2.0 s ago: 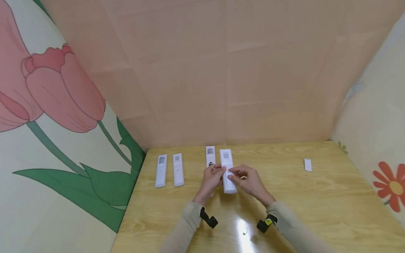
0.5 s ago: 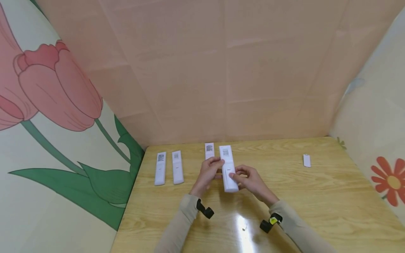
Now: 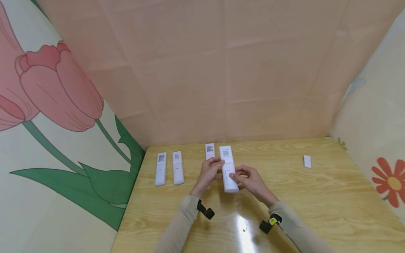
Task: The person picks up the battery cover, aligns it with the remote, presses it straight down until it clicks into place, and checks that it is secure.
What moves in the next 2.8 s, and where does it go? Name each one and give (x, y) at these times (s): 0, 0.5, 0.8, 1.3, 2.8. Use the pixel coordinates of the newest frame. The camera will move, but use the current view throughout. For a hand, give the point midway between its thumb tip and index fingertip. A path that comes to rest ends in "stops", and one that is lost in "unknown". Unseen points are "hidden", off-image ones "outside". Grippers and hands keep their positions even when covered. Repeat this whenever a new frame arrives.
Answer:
white remote control: (228, 169) (229, 168) (229, 168) (228, 169) (211, 164)
white battery cover: (230, 179) (230, 178) (230, 178) (229, 179) (213, 173)
left hand: (231, 160) (232, 160) (232, 160) (231, 161) (214, 157)
right hand: (238, 174) (239, 174) (239, 175) (239, 174) (224, 174)

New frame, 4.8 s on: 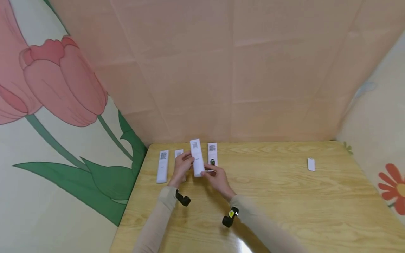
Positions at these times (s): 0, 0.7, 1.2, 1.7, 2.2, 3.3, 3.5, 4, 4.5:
left hand: (201, 155) (199, 159) (200, 161) (200, 163) (200, 165) (200, 164) (200, 162) (205, 160) (210, 159)
right hand: (210, 169) (208, 172) (207, 173) (208, 174) (206, 175) (211, 178) (214, 177) (223, 175) (236, 170)

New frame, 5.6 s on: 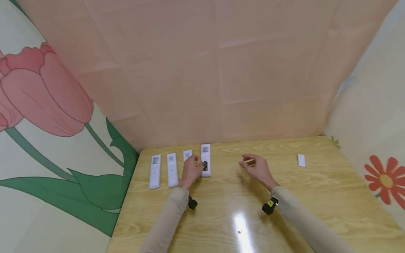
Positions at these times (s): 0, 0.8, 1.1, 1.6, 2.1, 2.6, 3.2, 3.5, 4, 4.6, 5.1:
left hand: (208, 160) (211, 159) (212, 159) (213, 158) (214, 160) (212, 160) (214, 161) (216, 159) stops
right hand: (248, 159) (262, 152) (271, 148) (279, 143) (286, 142) (298, 144) (305, 147) (308, 152) (309, 157) stops

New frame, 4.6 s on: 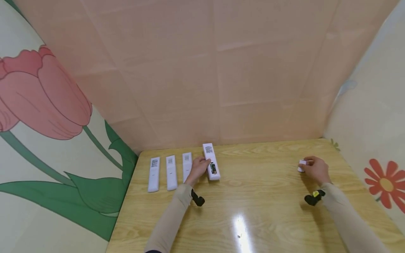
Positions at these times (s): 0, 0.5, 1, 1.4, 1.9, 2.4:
white battery cover: (302, 166) (298, 167) (290, 164) (282, 160) (273, 156) (263, 156)
right hand: (310, 162) (309, 161) (300, 158) (292, 154) (282, 150) (272, 149)

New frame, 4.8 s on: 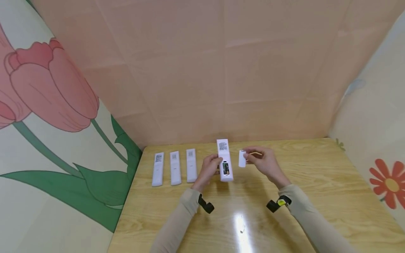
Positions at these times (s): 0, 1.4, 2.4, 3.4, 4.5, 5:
white battery cover: (242, 159) (231, 167) stops
right hand: (252, 152) (239, 161) (238, 162) stops

